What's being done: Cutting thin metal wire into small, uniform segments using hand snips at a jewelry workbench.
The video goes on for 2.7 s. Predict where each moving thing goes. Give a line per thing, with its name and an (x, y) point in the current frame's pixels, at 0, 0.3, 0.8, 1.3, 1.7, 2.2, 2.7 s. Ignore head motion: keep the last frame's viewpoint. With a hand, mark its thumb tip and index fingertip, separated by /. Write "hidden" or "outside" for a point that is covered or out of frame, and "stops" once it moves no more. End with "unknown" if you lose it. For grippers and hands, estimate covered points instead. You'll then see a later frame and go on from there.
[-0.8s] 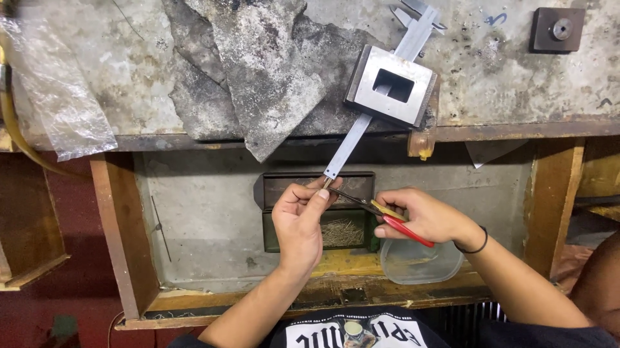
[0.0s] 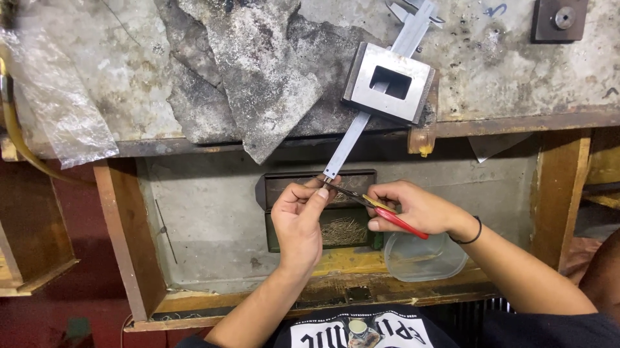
red and yellow handled snips: (380, 209) (379, 212) (375, 224) (372, 226) (371, 221) (409, 219) (442, 206)
small bunch of thin metal wires: (325, 185) (324, 187) (324, 202) (322, 205) (317, 208) hidden hidden
left hand: (326, 191)/(320, 195) (326, 193)/(319, 199) (325, 207)/(318, 212) (323, 209)/(317, 214) (317, 216)/(313, 221) (327, 238)/(325, 237) (372, 259)/(370, 254)
right hand: (365, 228)/(377, 218) (364, 228)/(382, 225) (368, 239)/(385, 236) (368, 242)/(382, 240) (366, 234)/(387, 235) (404, 234)/(426, 235) (441, 215)/(479, 219)

